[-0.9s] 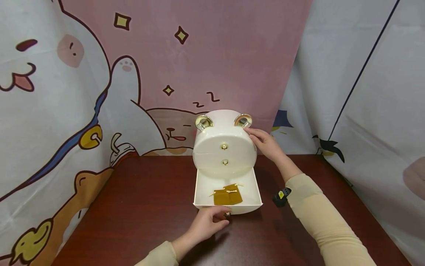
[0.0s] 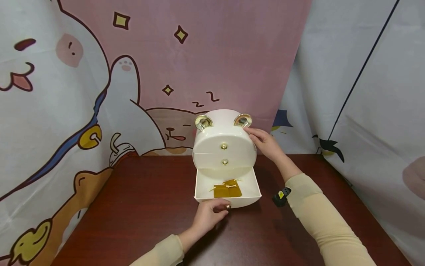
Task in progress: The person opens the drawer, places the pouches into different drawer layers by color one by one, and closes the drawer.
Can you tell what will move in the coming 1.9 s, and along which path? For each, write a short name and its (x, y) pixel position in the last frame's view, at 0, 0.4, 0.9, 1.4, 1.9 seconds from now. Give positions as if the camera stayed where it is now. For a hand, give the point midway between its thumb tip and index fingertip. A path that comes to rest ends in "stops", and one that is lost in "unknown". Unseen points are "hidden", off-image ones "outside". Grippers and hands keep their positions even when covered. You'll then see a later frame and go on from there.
white drawer with gold knob: (227, 190) (226, 184) (225, 179) (225, 175) (225, 173)
left hand: (233, 209) (232, 198) (231, 188) (231, 182) (231, 178)

